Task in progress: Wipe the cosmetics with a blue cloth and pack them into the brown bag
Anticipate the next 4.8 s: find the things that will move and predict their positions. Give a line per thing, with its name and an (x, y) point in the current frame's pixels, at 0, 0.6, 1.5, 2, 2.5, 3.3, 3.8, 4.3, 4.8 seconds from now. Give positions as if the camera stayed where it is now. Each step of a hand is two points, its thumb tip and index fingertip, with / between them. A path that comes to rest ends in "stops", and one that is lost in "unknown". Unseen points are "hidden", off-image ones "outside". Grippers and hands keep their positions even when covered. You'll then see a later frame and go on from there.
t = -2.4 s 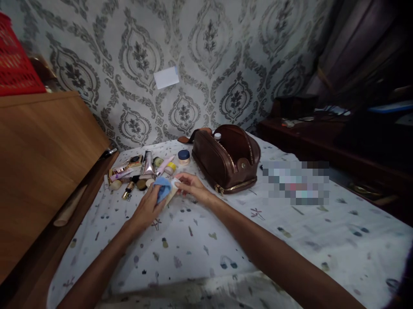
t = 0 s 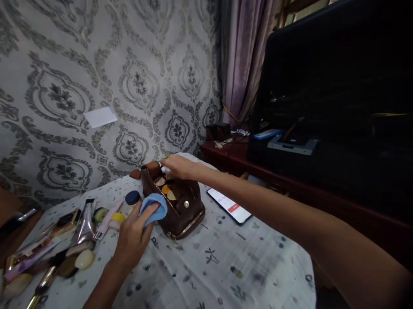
blue cloth: (154, 207) (154, 209) (154, 208) (151, 214) (86, 233) (66, 252) (66, 243) (89, 219) (74, 228)
small jar with yellow lid: (117, 221) (117, 221) (117, 221) (117, 221) (117, 221) (113, 220) (119, 237) stops
left hand: (150, 217)/(158, 204) (152, 218)/(158, 208) (151, 220)/(159, 206) (149, 227)/(156, 211) (82, 251)/(89, 233) (57, 261)/(65, 244) (58, 250)/(66, 238) (88, 229)/(91, 219) (72, 224)/(80, 216)
right hand: (167, 175)/(164, 168) (168, 178)/(164, 172) (168, 172)/(162, 170) (156, 177)/(152, 177) (141, 237)/(132, 239) (110, 230)/(110, 217) (119, 248)/(113, 235) stops

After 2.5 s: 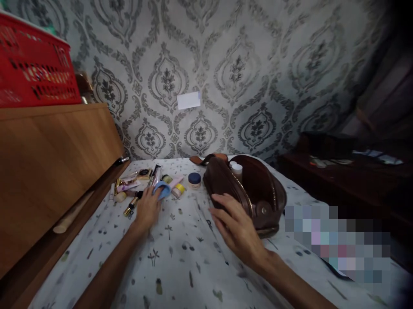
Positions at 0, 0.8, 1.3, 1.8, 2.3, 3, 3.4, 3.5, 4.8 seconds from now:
blue cloth: (162, 189) (147, 194) (147, 188) (161, 179) (151, 181) (156, 180) (167, 191) (176, 199) (173, 201)
small jar with yellow lid: (179, 190) (176, 189) (182, 204) (183, 204) (182, 203) (181, 206) stops
left hand: (158, 199)/(163, 189) (143, 197)/(146, 189) (144, 190)/(148, 185) (159, 186)/(161, 180) (151, 178)/(156, 175) (151, 183)/(153, 180) (166, 195)/(167, 188) (174, 207)/(174, 197) (178, 212)/(175, 201)
right hand: (215, 216)/(207, 213) (174, 195)/(175, 185) (181, 212)/(179, 200) (183, 213)/(180, 200) (183, 212)/(180, 199) (179, 213)/(180, 199) (174, 219)/(178, 205) (174, 220)/(177, 205) (179, 216)/(176, 207)

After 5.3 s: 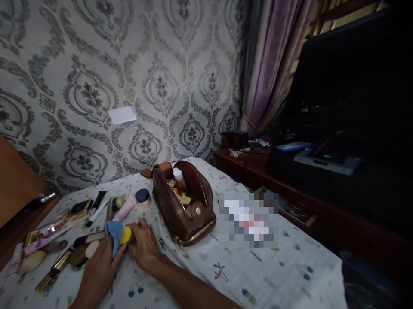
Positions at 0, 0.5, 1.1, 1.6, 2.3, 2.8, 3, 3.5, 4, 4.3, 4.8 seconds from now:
blue cloth: (114, 234) (116, 236) (118, 241) (121, 240) (120, 244) (122, 251) (123, 253) (118, 255) (88, 239) (94, 246) (95, 260)
small jar with yellow lid: (125, 235) (129, 229) (129, 229) (131, 225) (131, 220) stops
foundation bottle with black cap: (92, 239) (92, 239) (92, 239) (92, 239) (92, 239) (88, 239) (87, 239) (94, 224) (113, 246) (111, 258) (110, 260)
left hand: (120, 248)/(118, 236) (122, 244)/(120, 238) (122, 250)/(121, 244) (123, 250)/(122, 246) (125, 250)/(124, 241) (121, 253)/(124, 244) (121, 254)/(125, 246) (118, 252)/(121, 246) (92, 241)/(100, 239) (97, 243)/(102, 241) (95, 242)/(98, 252)
right hand: (128, 246)/(123, 233) (131, 238)/(128, 228) (129, 238)/(128, 224) (131, 232)/(132, 221) (111, 227)/(108, 225) unknown

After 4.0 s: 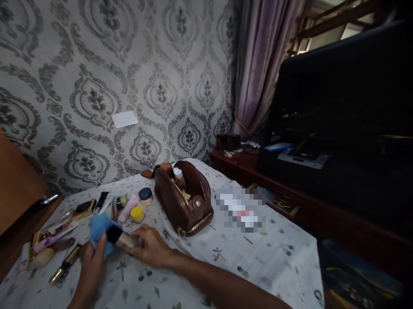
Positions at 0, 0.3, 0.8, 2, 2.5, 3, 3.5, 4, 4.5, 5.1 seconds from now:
blue cloth: (101, 232) (107, 237) (108, 250) hidden (118, 208) (120, 209) (113, 225) (122, 245) (114, 253) (122, 245)
foundation bottle with black cap: (123, 239) (121, 249) (121, 251) (131, 238) (129, 239) (131, 239) (132, 238) (128, 238) (124, 239) (124, 239)
pale pink tube: (128, 208) (128, 208) (128, 208) (128, 208) (129, 206) (130, 206) (122, 217) (133, 226) (129, 236) (132, 231)
left hand: (105, 233)/(110, 232) (111, 234)/(112, 234) (108, 233)/(110, 244) (126, 215)/(122, 213) (124, 213)/(120, 212) (128, 215)/(121, 219) (120, 224)/(113, 226) (131, 243)/(123, 241) (122, 248)/(125, 248) (130, 239)/(131, 240)
right hand: (128, 254)/(127, 240) (126, 263)/(124, 244) (125, 273)/(123, 245) (135, 249)/(132, 239) (135, 249)/(132, 240) (133, 251)/(133, 240) (133, 246)/(132, 232) (134, 251)/(127, 228) (131, 254)/(123, 237) (130, 252)/(126, 232)

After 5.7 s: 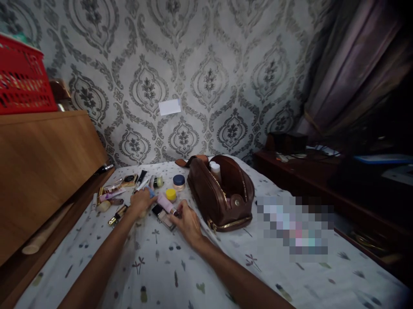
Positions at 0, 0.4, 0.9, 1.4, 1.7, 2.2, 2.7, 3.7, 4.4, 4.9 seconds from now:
blue cloth: (151, 193) (137, 206) (129, 218) (136, 238) (131, 240) (140, 226) (151, 233) (145, 238) (146, 234) (146, 232)
pale pink tube: (166, 204) (164, 204) (158, 203) stops
shiny rose-gold tube: (150, 184) (146, 188) (147, 194) (162, 219) (156, 221) (152, 241) (152, 266) (151, 255) (149, 250) (146, 249)
left hand: (156, 196)/(148, 193) (146, 188)/(143, 192) (138, 201)/(139, 198) (148, 221)/(151, 217) (148, 223)/(144, 233) (140, 208)/(146, 211) (155, 231)/(164, 220) (152, 223)/(151, 232) (149, 220)/(153, 225) (148, 220)/(149, 230)
right hand: (172, 216)/(177, 210) (170, 220)/(171, 206) (167, 226)/(167, 213) (172, 207)/(173, 206) (174, 206)/(174, 208) (169, 211)/(171, 218) (159, 228)/(163, 240) (154, 252)/(157, 243) (153, 246)/(156, 227) (153, 246)/(158, 237)

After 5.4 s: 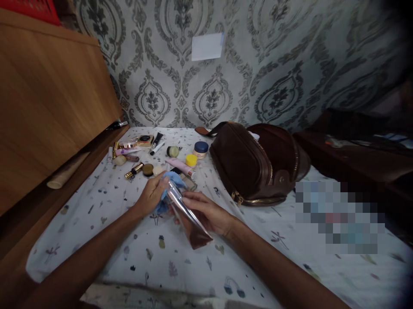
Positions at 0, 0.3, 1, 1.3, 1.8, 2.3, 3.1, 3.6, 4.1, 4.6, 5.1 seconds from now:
blue cloth: (168, 189) (166, 189) (184, 180) (178, 189) (171, 197) (176, 198) (157, 200) (182, 179) (164, 191) (180, 177) hidden
shiny rose-gold tube: (188, 216) (184, 210) (180, 212) (180, 207) (182, 204) (184, 203) (185, 187) (183, 191) (177, 190) (182, 187) (176, 188)
left hand: (169, 176)/(173, 185) (170, 176)/(173, 165) (181, 190)/(190, 176) (181, 189)/(187, 187) (174, 179)/(173, 191) (183, 190)/(189, 187) (173, 184)/(167, 194) (177, 188)/(184, 178) (176, 194)/(169, 191) (177, 191)/(184, 180) (167, 181)/(160, 186)
right hand: (183, 201)/(176, 201) (182, 199)/(177, 195) (190, 187)/(187, 184) (193, 182)/(191, 181) (195, 182)/(193, 180) (196, 182)/(193, 176) (210, 173)/(205, 164) (190, 188)/(198, 185) (191, 186)/(190, 179) (190, 191)/(188, 177) (188, 190)/(190, 184)

